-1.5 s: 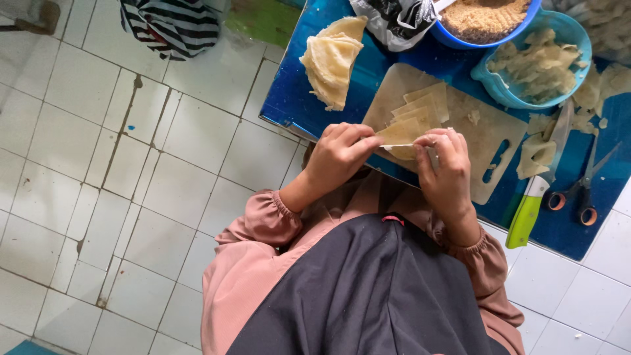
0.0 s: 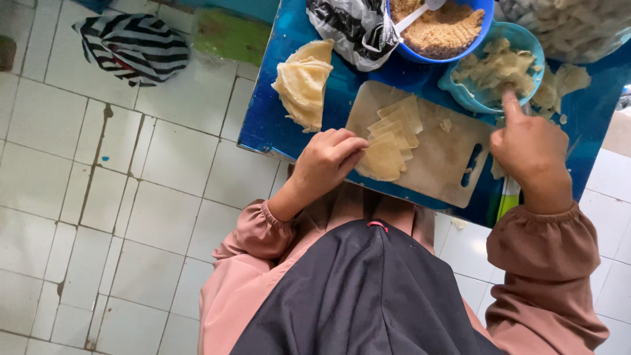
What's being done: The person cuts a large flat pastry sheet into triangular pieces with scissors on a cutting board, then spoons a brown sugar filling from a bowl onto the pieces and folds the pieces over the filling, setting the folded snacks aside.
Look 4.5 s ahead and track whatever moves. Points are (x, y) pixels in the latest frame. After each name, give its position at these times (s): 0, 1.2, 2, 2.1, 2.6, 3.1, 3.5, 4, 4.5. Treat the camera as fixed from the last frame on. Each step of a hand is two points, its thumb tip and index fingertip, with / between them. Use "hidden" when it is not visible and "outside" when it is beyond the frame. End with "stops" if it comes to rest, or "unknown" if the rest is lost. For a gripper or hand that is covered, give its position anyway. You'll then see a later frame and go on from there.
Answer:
triangular pastry piece: (381, 161) (373, 166) (373, 166) (373, 166) (373, 166) (373, 166) (373, 166) (373, 166) (377, 145)
left hand: (361, 154)/(363, 146) (373, 150)/(370, 146) (370, 154)/(375, 124) (368, 154)/(376, 123) (367, 151)/(375, 123) (374, 161)/(384, 118) (373, 157)/(384, 115) (377, 150)/(386, 108) (378, 117)/(369, 111)
right hand: (504, 134)/(509, 86) (418, 161)/(396, 140) (430, 143)/(395, 129) (429, 141)/(398, 124) (423, 140)/(395, 120) (437, 129)/(409, 107) (481, 126)/(473, 90) (482, 154)/(474, 132) (385, 168)/(385, 162)

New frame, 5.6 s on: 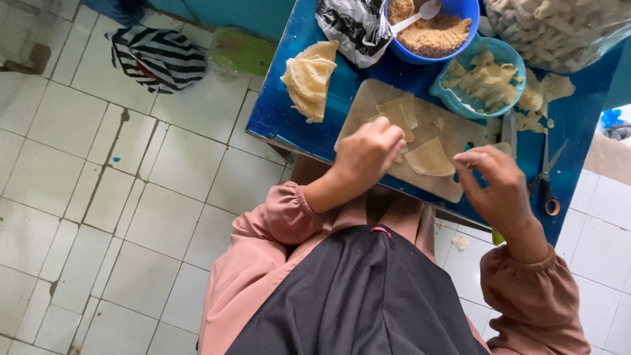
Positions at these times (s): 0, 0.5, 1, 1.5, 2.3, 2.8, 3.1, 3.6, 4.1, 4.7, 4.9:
white plastic spoon: (416, 17) (394, 28) (458, 9) (460, 2) (487, 164) (436, 180) (470, 124) (439, 59) stops
triangular pastry piece: (430, 159) (436, 160) (443, 162) (440, 163) (432, 163) (427, 159) (432, 161) (435, 164) (430, 161) (431, 156) (430, 155)
left hand: (400, 145)/(394, 144) (423, 158)/(425, 151) (426, 160)/(432, 152) (422, 163)/(429, 155) (416, 161)/(425, 138) (414, 164)/(422, 137) (422, 164)/(428, 140) (415, 171)/(422, 165) (411, 172)/(416, 167) (415, 188)/(420, 170) (415, 170)/(418, 164)
right hand: (455, 168)/(455, 158) (390, 35)/(383, 29) outside outside (544, 162)/(524, 171) (438, 212)/(447, 205) (484, 165)/(489, 149) (458, 146)/(469, 145) (450, 170)/(454, 161) (434, 175)/(435, 172) (432, 171)/(437, 169)

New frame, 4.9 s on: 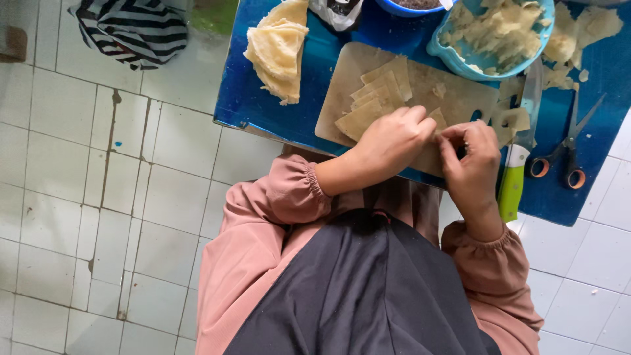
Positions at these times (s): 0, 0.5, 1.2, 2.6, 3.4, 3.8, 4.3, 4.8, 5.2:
white plastic spoon: (447, 4) (447, 4) (447, 4) (447, 4) (447, 4) (447, 4) outside outside (522, 22)
triangular pastry piece: (358, 119) (358, 119) (358, 119) (358, 119) (414, 134) (437, 136) (449, 139) (451, 143) (432, 134)
left hand: (420, 138)/(423, 132) (425, 131)/(421, 126) (415, 142)/(422, 128) (364, 124)/(361, 114) (366, 90)/(358, 88) (412, 145)/(405, 136) (428, 147)/(424, 140) (429, 144)/(436, 131) (415, 146)/(414, 133)
right hand: (440, 139)/(445, 136) (441, 135)/(446, 137) (439, 138)/(443, 129) (520, 56)/(528, 40) (437, 153)/(435, 147) (481, 66)/(488, 52) outside outside (616, 21)/(583, 28)

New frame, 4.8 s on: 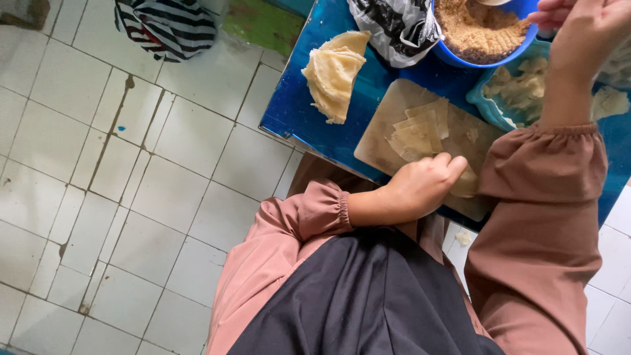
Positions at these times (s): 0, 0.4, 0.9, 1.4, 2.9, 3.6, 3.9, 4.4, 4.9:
white plastic spoon: (495, 2) (539, 90) (466, 184) (508, 143) hidden hidden hidden hidden hidden
triangular pastry piece: (465, 182) (449, 172) (435, 161) (444, 167) (441, 166) (441, 165) (442, 162) stops
left hand: (444, 181)/(453, 170) (430, 180)/(432, 168) (418, 164)/(431, 132) (431, 165)/(441, 148) (422, 188)/(429, 177) (419, 176)/(424, 171) (430, 171)/(427, 164) (425, 174)/(433, 165) (427, 174)/(439, 161)
right hand: outside (616, 104)/(588, 105) (491, 200)/(490, 200) (533, 171)/(536, 167) (441, 187)/(444, 179) (440, 179)/(446, 177) (435, 180)/(442, 171) (437, 180)/(445, 169) (443, 173)/(449, 169)

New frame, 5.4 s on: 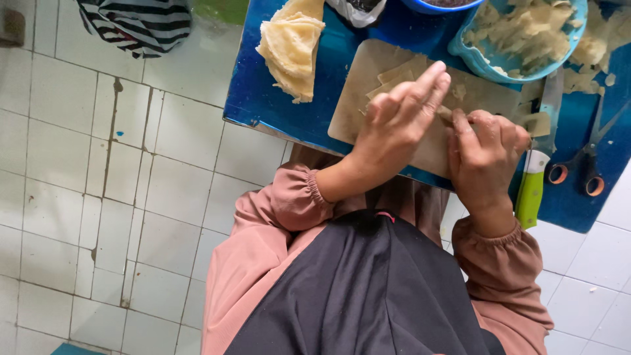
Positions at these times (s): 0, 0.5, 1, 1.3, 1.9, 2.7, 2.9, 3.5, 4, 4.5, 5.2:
triangular pastry piece: (446, 115) (584, 42) hidden hidden hidden hidden hidden hidden hidden hidden hidden
triangular pastry piece: (383, 112) (383, 112) (383, 112) (385, 108) (434, 150) stops
ragged pastry scrap: (533, 124) (533, 124) (533, 124) (533, 124) (533, 124) (525, 144) (521, 161) (498, 156) (441, 118) (435, 154) (427, 153)
left hand: (420, 118)/(439, 78) (387, 97)/(388, 61) (387, 90)/(387, 69) (397, 79)/(390, 73) (369, 79)/(375, 70) (481, 153)/(503, 108) (500, 158)/(513, 143) (477, 151)/(481, 143) (435, 125)/(441, 109) (426, 146)/(434, 140) (416, 136)/(415, 127)
right hand: (454, 134)/(457, 121) (546, 81)/(559, 81) unknown

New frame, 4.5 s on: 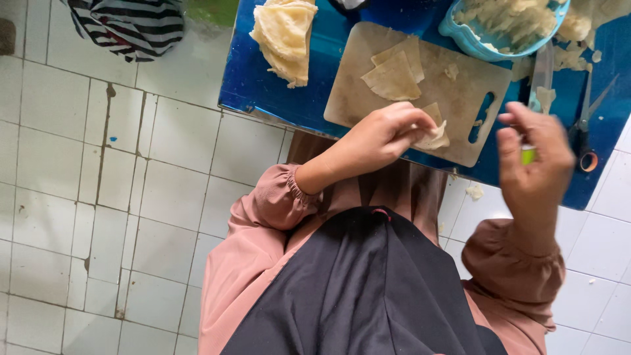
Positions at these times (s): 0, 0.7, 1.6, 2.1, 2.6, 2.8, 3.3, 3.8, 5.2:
white plastic spoon: hidden hidden hidden hidden hidden outside (466, 146) (444, 159) hidden
triangular pastry piece: (430, 118) (429, 130) (435, 130) (440, 133) (429, 129) (431, 129) (422, 129) (420, 132) (422, 124)
left hand: (422, 135)/(430, 128) (412, 127)/(410, 117) (415, 124)/(415, 121) (428, 128)/(428, 115) (415, 121)/(413, 115) (418, 124)/(416, 112) (415, 119)/(408, 110) (408, 120)/(404, 111) (410, 142)/(415, 137)
right hand: (503, 135)/(506, 111) (474, 121)/(472, 117) (514, 52)/(517, 41) unknown

